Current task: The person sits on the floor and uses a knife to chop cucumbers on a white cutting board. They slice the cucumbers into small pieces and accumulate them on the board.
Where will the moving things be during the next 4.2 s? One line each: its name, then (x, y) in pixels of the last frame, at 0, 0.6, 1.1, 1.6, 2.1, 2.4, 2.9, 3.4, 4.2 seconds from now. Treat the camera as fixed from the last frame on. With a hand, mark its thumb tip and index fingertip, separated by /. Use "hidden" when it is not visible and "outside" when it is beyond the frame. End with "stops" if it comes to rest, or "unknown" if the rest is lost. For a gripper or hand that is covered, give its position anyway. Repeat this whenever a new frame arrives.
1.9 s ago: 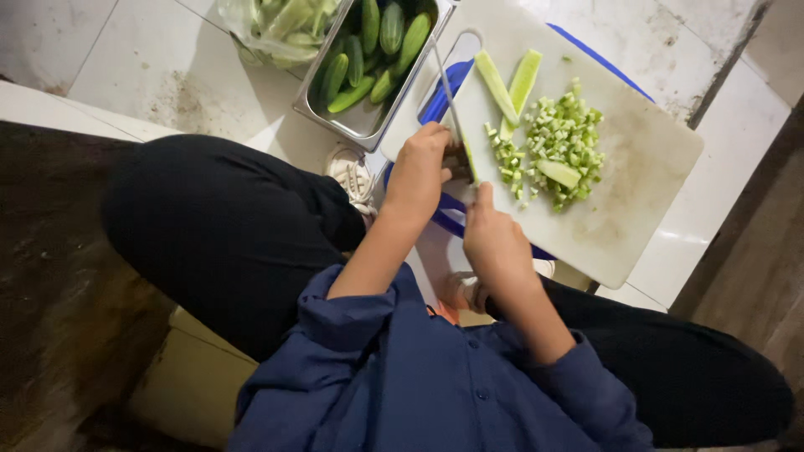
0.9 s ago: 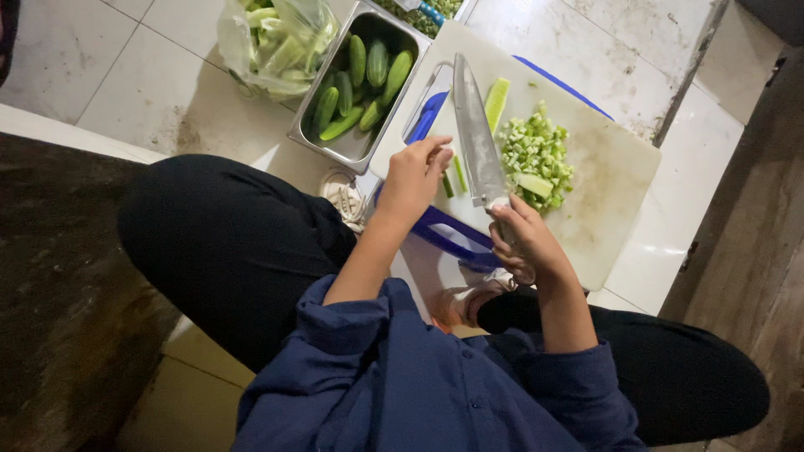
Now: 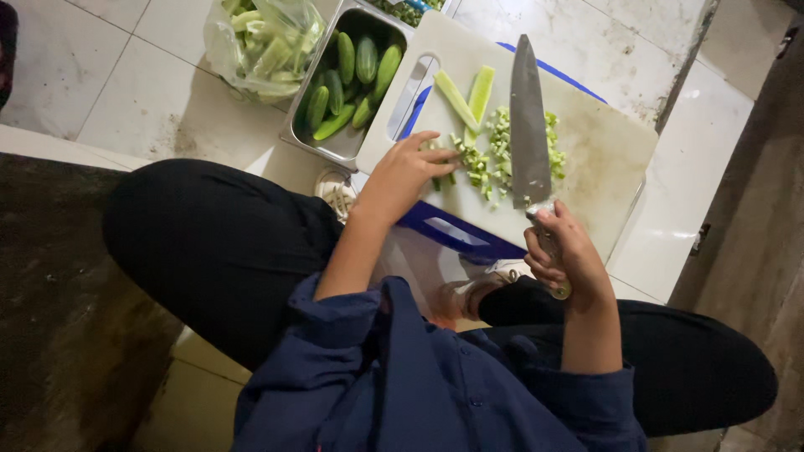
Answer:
large steel chef's knife: (531, 148) (490, 178) (485, 212) (496, 201) (492, 204) (492, 204) (488, 203) (485, 206) (466, 191)
left hand: (432, 168)/(452, 166) (452, 173)/(451, 169) (421, 187)/(414, 158) (437, 180)/(434, 171) (451, 184)/(450, 178) (441, 182)/(439, 180) (446, 185)/(444, 175) (447, 190)/(448, 166) (444, 180)/(447, 170)
right hand: (539, 211)/(533, 210) (494, 247)/(509, 227) (491, 280)/(500, 261) (499, 274)/(508, 256) (496, 274)/(506, 256) (496, 276)/(506, 258) (491, 275)/(503, 258) (495, 281)/(505, 264) (477, 278)/(479, 250)

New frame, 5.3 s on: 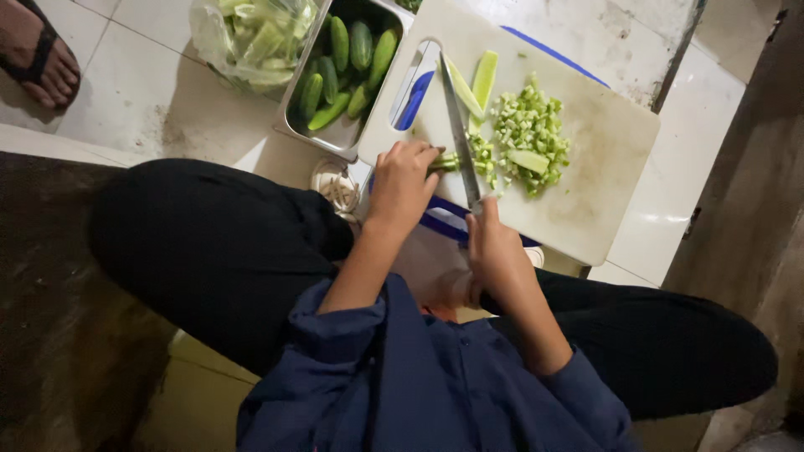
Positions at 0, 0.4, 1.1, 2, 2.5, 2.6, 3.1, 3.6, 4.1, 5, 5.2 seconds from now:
large steel chef's knife: (464, 151) (450, 157) (442, 151) (428, 134) (449, 138) (451, 141) (459, 148) (440, 160) (441, 154) (422, 141) (434, 142)
bunch of thin cucumber strips: (440, 162) (437, 164) (432, 160) (425, 163) (431, 167) (431, 166) (430, 166) stops
left hand: (435, 177)/(438, 158) (433, 177)/(436, 163) (427, 175)/(431, 151) (421, 180)/(423, 151) (422, 170)/(430, 148) (428, 170)/(430, 147) (435, 179)/(437, 152) (418, 173)/(420, 166) stops
right hand: (467, 222)/(478, 211) (456, 220)/(467, 206) (450, 215)/(461, 204) (444, 202)/(451, 187) (458, 206)/(470, 197) (462, 211)/(473, 200) (468, 222)/(480, 217) (451, 239)/(459, 232) (455, 223)/(465, 212) (439, 215)/(448, 204) (446, 213)/(458, 206)

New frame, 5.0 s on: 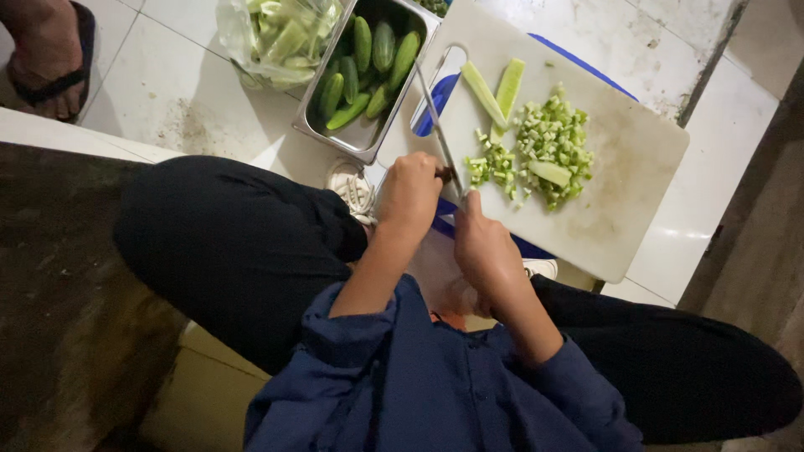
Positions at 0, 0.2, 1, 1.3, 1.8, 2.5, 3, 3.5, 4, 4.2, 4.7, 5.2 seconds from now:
large steel chef's knife: (445, 148) (456, 149) (443, 152) (449, 160) (540, 175) (589, 174) (492, 175) (498, 171) (493, 176) stops
long narrow cucumber wedge: (485, 94) (485, 94) (485, 94) (485, 94) (485, 94) (478, 97) (461, 158) (471, 156) stops
left hand: (435, 178)/(437, 175) (441, 179)/(442, 178) (431, 183)/(439, 185) (439, 180)/(443, 178) (477, 165)/(491, 157) (487, 112)/(484, 103) (459, 168)/(465, 168) (459, 164)/(451, 130) (457, 164)/(459, 119) (459, 163)/(460, 114) (455, 161)/(457, 121) (451, 162)/(454, 123)
right hand: (457, 224)/(467, 213) (464, 222)/(477, 216) (457, 242)/(464, 215) (461, 224)/(474, 207) (541, 241)/(556, 230) (577, 254)/(586, 246) (495, 238)/(507, 236) (510, 242)/(523, 232) (503, 245)/(515, 238) (505, 244)/(517, 232) (506, 242)/(515, 225) (504, 246)/(514, 231)

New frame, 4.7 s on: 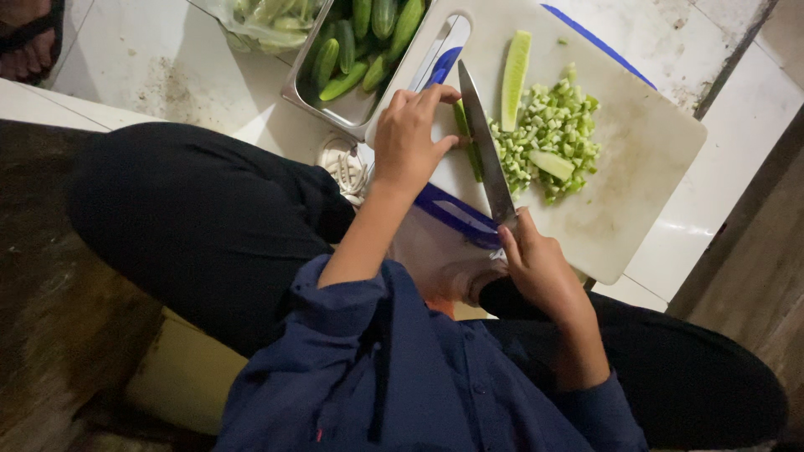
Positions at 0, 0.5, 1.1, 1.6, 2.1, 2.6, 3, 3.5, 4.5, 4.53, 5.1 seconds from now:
large steel chef's knife: (489, 159) (486, 160) (486, 159) (483, 149) (467, 139) (467, 140) (507, 132) (541, 147) (483, 140) (483, 139) (483, 157)
long narrow cucumber wedge: (469, 139) (467, 141) (469, 142) (468, 141) (467, 136) (469, 137) (468, 137) (457, 149) (457, 151) (457, 150) (451, 152)
left hand: (451, 144)/(455, 100) (446, 144)/(451, 102) (447, 144)/(450, 104) (450, 142)/(454, 100) (437, 144)/(447, 102) (439, 144)/(443, 100) (464, 148)/(464, 118) (458, 160)/(457, 151) (451, 164)/(444, 160) (451, 164)/(444, 160) (452, 165)/(447, 152)
right hand: (500, 234)/(512, 216) (498, 238)/(509, 222) (497, 236)/(510, 222) (494, 223)/(505, 212) (478, 209)/(485, 202) (475, 211)/(486, 196) (501, 212)/(519, 203) (525, 227)/(538, 232) (486, 214)/(499, 209) (487, 213)/(500, 207) (492, 231)/(506, 221)

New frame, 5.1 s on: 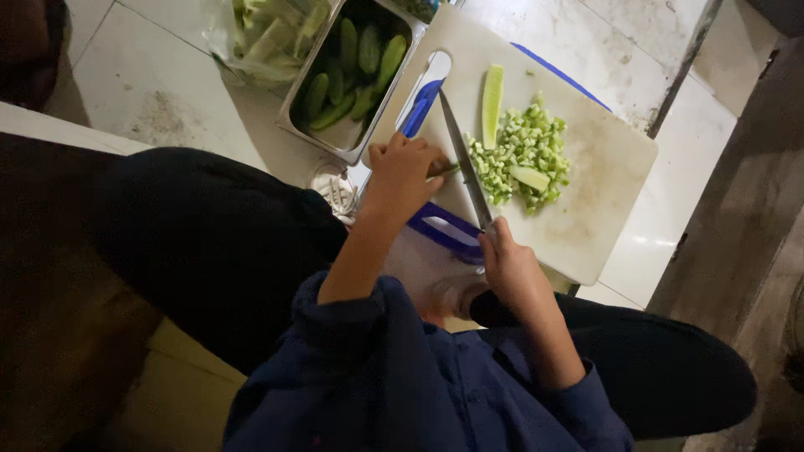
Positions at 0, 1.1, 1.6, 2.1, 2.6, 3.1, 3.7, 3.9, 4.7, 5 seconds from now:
large steel chef's knife: (469, 173) (447, 142) (448, 158) (456, 141) (442, 161) (458, 145) (438, 133) (454, 136) (442, 139) (446, 152)
long narrow cucumber wedge: (440, 169) (437, 172) (432, 173) (431, 173) (426, 172) (436, 173) (431, 167) stops
left hand: (442, 180)/(437, 169) (438, 182)/(432, 175) (434, 181)/(433, 172) (437, 181)/(434, 171) (431, 182)/(426, 172) (448, 177)/(442, 169) (438, 173)/(430, 166) (428, 181)/(426, 168) (423, 178)/(424, 169) (421, 176)/(425, 169)
right hand: (480, 240)/(493, 231) (458, 202)/(470, 197) (458, 228)/(472, 218) (463, 209)/(475, 196) (455, 226)/(466, 217) (464, 215)/(480, 208) (447, 196)/(458, 186) (458, 204)/(473, 196) (449, 200)/(463, 195) (454, 224)/(469, 218)

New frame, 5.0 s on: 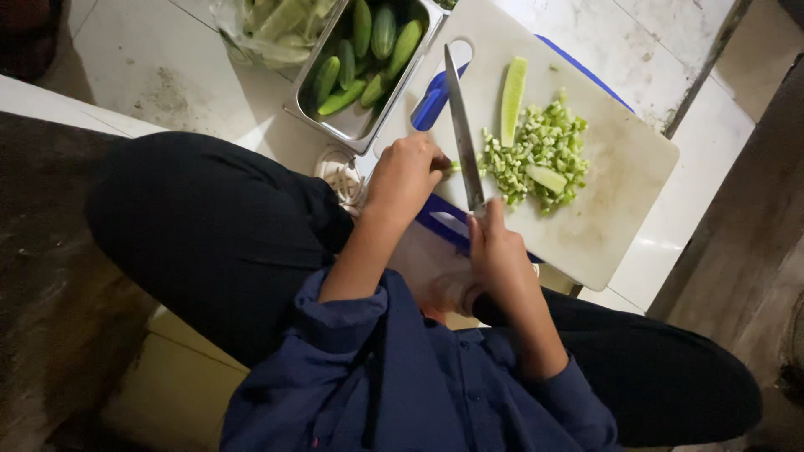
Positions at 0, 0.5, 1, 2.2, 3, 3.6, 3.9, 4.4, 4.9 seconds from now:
large steel chef's knife: (465, 147) (450, 131) (464, 151) (444, 129) (569, 195) (652, 279) (687, 277) (680, 251) (618, 221)
short pale cucumber piece: (546, 178) (546, 178) (546, 178) (546, 178) (550, 176) (553, 174) (543, 174) (548, 151) (545, 155)
left hand: (438, 171)/(443, 164) (438, 168)/(441, 158) (441, 173)/(447, 161) (439, 173)/(434, 163) (506, 167)/(511, 152) (574, 181)/(594, 167) (542, 173)/(571, 177) (578, 155)/(601, 128) (566, 166)/(563, 151)
right hand: (469, 222)/(484, 217) (458, 200)/(473, 191) (471, 228)/(486, 218) (451, 208)/(463, 190) (578, 263)/(598, 238) (662, 352)/(685, 325) (683, 348)/(708, 334) (671, 320)/(696, 299) (605, 294)/(611, 277)

